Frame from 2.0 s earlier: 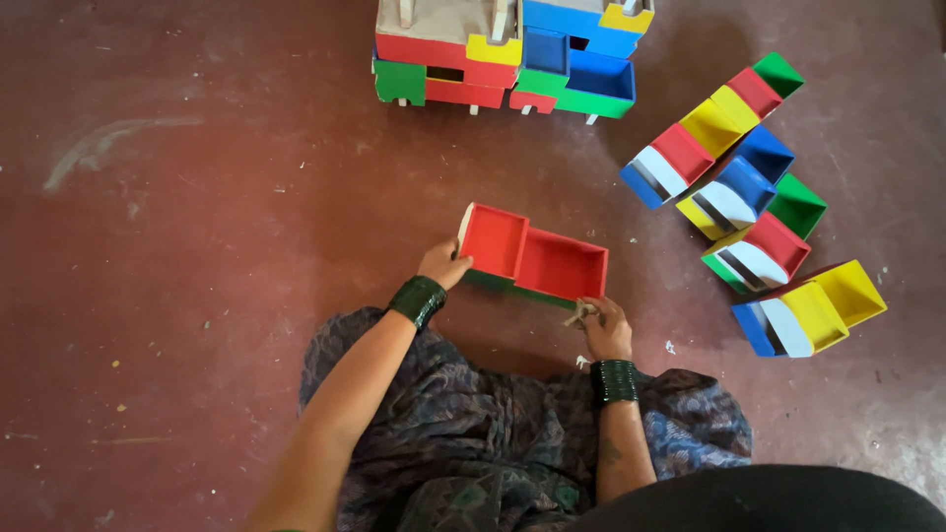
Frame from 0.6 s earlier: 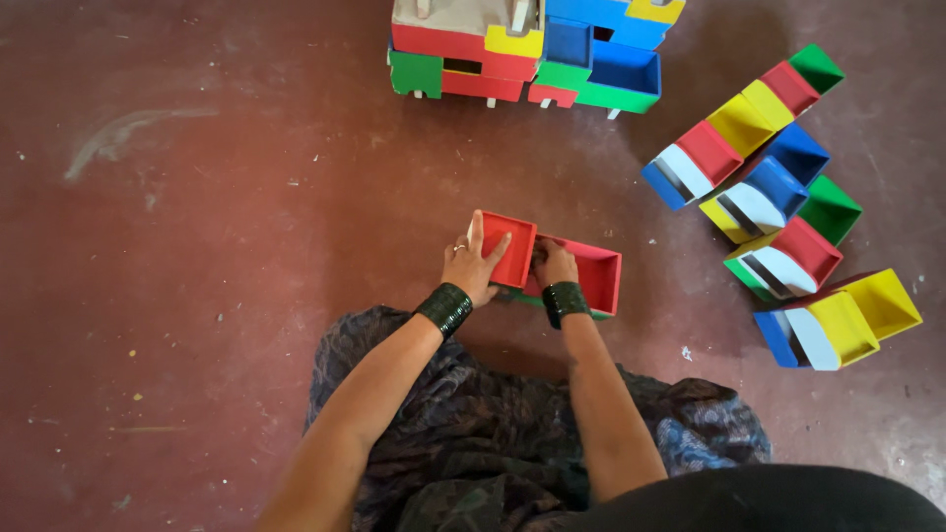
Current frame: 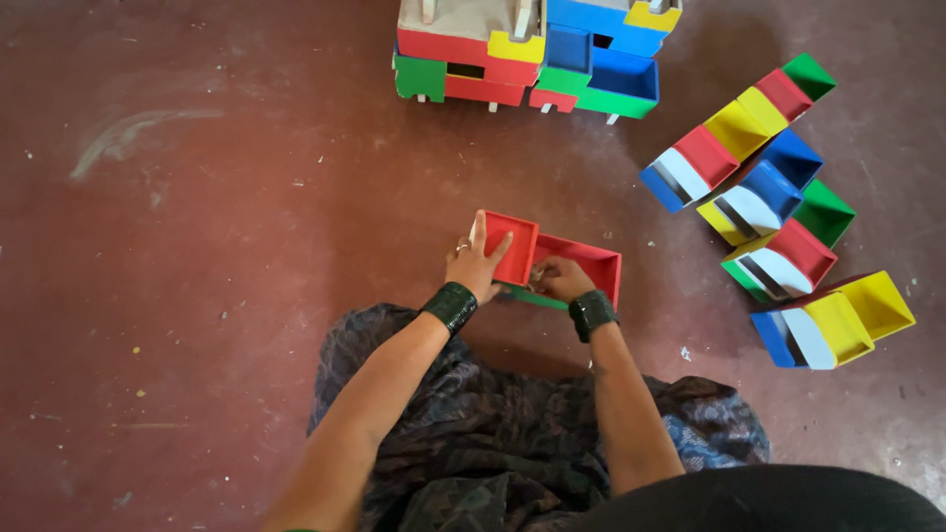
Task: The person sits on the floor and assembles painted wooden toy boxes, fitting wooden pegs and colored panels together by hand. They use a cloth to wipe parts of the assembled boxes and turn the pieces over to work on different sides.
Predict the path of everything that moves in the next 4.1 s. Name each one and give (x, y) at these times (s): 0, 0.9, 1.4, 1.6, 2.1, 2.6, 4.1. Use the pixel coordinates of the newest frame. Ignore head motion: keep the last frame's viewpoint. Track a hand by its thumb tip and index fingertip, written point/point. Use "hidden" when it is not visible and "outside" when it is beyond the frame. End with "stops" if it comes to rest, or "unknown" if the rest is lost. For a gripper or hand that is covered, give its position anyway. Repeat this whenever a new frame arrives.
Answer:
small beige cloth: (538, 276) (541, 258) (582, 263) hidden hidden hidden (540, 222)
right hand: (533, 280)/(527, 265) (538, 267)/(526, 251) (577, 269)/(574, 266) (577, 268)/(578, 272) (556, 289)/(568, 291) (526, 282)/(524, 283) (543, 217)/(539, 209)

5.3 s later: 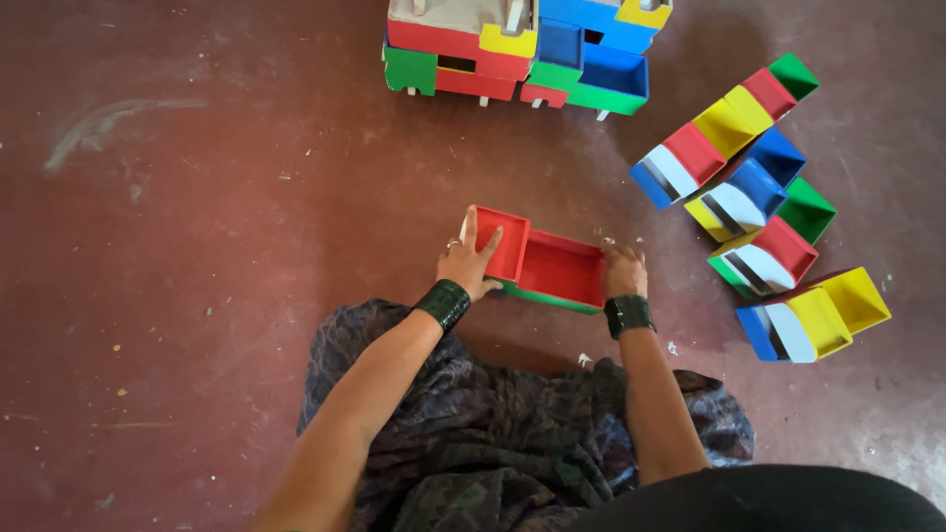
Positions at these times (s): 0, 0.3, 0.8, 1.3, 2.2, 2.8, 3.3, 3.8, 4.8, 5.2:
red and green wooden toy truck: (537, 262) (535, 261) (534, 257) (536, 256) (522, 283) (527, 283) (526, 282) (526, 280) (533, 260) (533, 253)
small beige cloth: (610, 245) (603, 280) (552, 288) (565, 284) (568, 278) (478, 242) (587, 288) (580, 326) (586, 279) (597, 278)
left hand: (496, 290)/(502, 226) (494, 289)/(500, 227) (492, 285)/(500, 223) (479, 280)/(504, 220) (490, 265)/(475, 215) (476, 273)/(465, 210) (472, 289)/(460, 215) (477, 311)/(456, 291) (504, 270)/(490, 251) (509, 264)/(513, 225)
right hand: (607, 248)/(598, 234) (606, 288)/(594, 280) (550, 294)/(542, 283) (561, 296)/(558, 284) (569, 271)/(566, 261) (474, 262)/(465, 235) (594, 296)/(594, 280) (574, 320)/(580, 311) (578, 268)/(590, 276) (589, 266)/(601, 258)

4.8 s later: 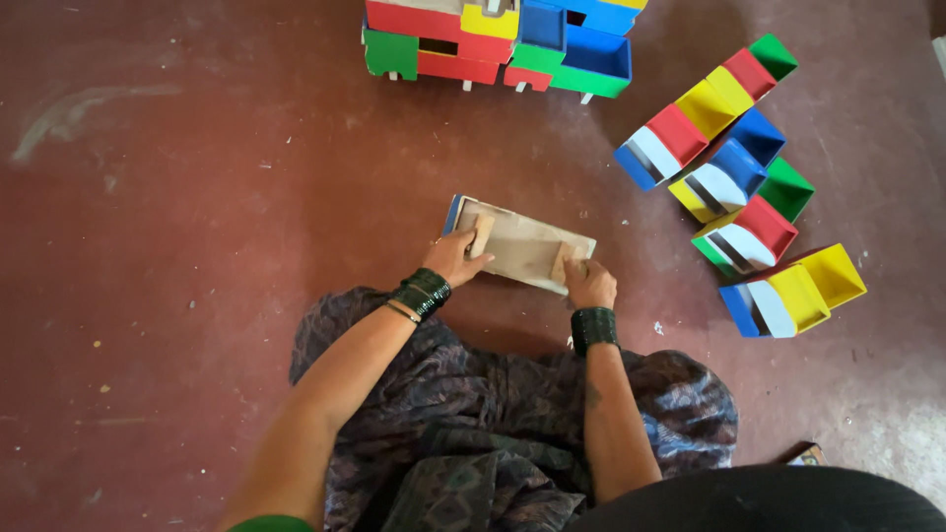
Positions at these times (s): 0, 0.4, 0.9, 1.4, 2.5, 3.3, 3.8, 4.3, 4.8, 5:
small beige cloth: (573, 263) (584, 261) (584, 264) (588, 255) hidden (559, 204) (525, 237) (558, 230) (514, 240) (508, 260)
left hand: (492, 256)/(478, 237) (497, 250)/(499, 211) (483, 254)/(473, 224) (474, 270)/(470, 219) (484, 262)/(480, 225) (485, 258)/(480, 218) (478, 267)/(476, 215) (477, 269)/(474, 222) (470, 266)/(469, 221) (469, 261)/(468, 237)
right hand: (565, 252)/(577, 260) (576, 250)/(588, 242) (577, 253)/(592, 250) (589, 255)/(593, 239) (488, 212)/(494, 212) (567, 207)/(569, 189) (518, 241)/(518, 222) (546, 234)/(545, 223) (505, 241)/(513, 218) (514, 261)/(510, 243)

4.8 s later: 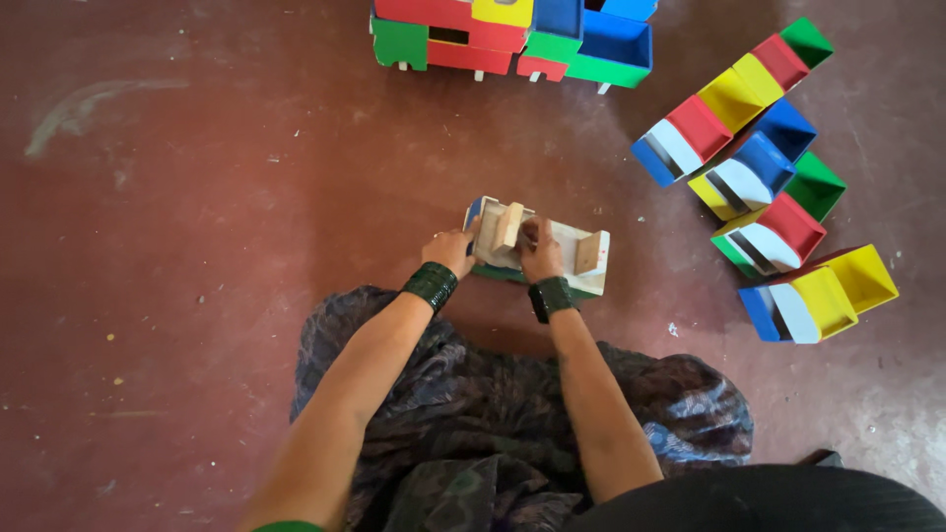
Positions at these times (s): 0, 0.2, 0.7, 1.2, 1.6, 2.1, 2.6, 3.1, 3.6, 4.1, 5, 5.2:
small beige cloth: (525, 236) (518, 256) (544, 266) (564, 257) (618, 278) (577, 315) (505, 263) (486, 226) (489, 233) (489, 231) (514, 274) (531, 269)
left hand: (480, 262)/(479, 216) (479, 257)/(478, 232) (489, 261)/(487, 212) (488, 260)/(487, 212) (487, 261)/(480, 208) (493, 275)/(485, 223) (491, 253)/(493, 242) (479, 230)/(483, 204) (477, 251)/(490, 217) (482, 265)/(494, 214) (516, 279)/(508, 262) (513, 273)/(518, 255)
right hand: (516, 237)/(524, 214) (525, 257)/(521, 239) (545, 283)/(537, 251) (556, 268)/(551, 239) (614, 278)/(615, 264) (574, 311)/(570, 301) (512, 281)/(513, 252) (465, 405)/(442, 385) (523, 309)/(525, 283) (530, 306)/(533, 282) (514, 305)/(527, 276) (545, 279)/(546, 272)

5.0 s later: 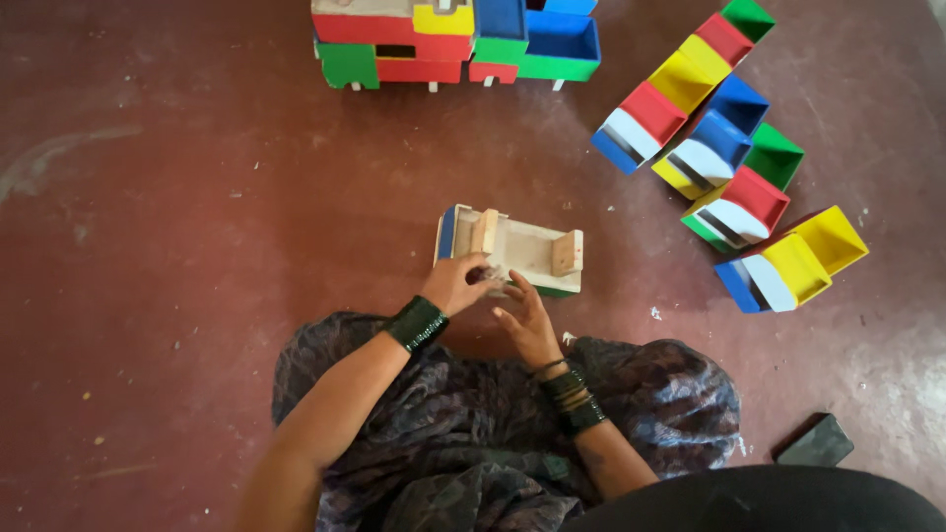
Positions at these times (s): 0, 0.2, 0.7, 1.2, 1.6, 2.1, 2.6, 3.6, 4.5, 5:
small beige cloth: (495, 278) (512, 271) (517, 247) (525, 227) (549, 272) (513, 291) (503, 289) (526, 264) (515, 254) (519, 253)
left hand: (498, 283)/(488, 267) (493, 277)/(496, 259) (471, 278)/(456, 225) (468, 274)/(468, 254) (471, 273)/(469, 248) (498, 272)/(501, 265) (503, 264)/(508, 272) (510, 286)/(505, 260) (499, 261)/(490, 253) (505, 266)/(500, 223)
right hand: (498, 309)/(508, 278) (527, 279)/(528, 272) (513, 272)/(511, 250) (519, 235)/(515, 225) (558, 274)/(563, 264) (533, 286)/(536, 257) (547, 272)/(551, 255) (548, 254)/(547, 238) (539, 271)/(537, 266) (536, 263)/(538, 235)

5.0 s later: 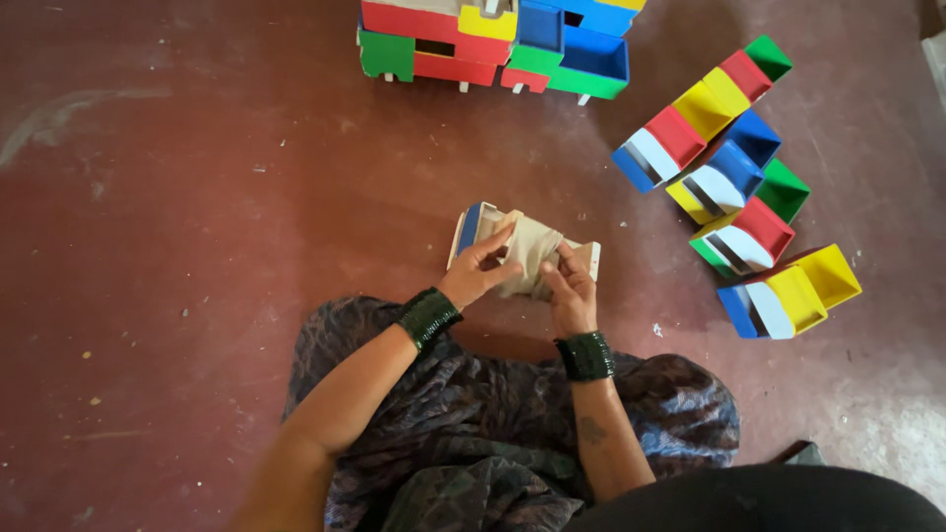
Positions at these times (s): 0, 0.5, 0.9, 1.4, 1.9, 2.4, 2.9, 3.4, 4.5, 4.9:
small beige cloth: (529, 257) (519, 278) (530, 275) (506, 269) (513, 266) (516, 274) (489, 254) (521, 274) (547, 235) (520, 261)
left hand: (515, 269)/(514, 226) (507, 273)/(520, 251) (509, 269)/(519, 261) (490, 239)/(517, 242) (512, 267)/(523, 243) (508, 267)/(514, 256) (493, 250)/(499, 234) (510, 275)/(523, 263) (491, 272)/(488, 238) (490, 274)/(486, 235)
right hand: (546, 269)/(550, 242) (522, 292)/(528, 254) (543, 273)/(549, 264) (517, 287)/(509, 275) (532, 287)/(539, 256) (535, 266)/(527, 258) (501, 265)/(504, 257) (528, 280)/(527, 261) (550, 234)/(542, 228) (517, 243)/(512, 233)

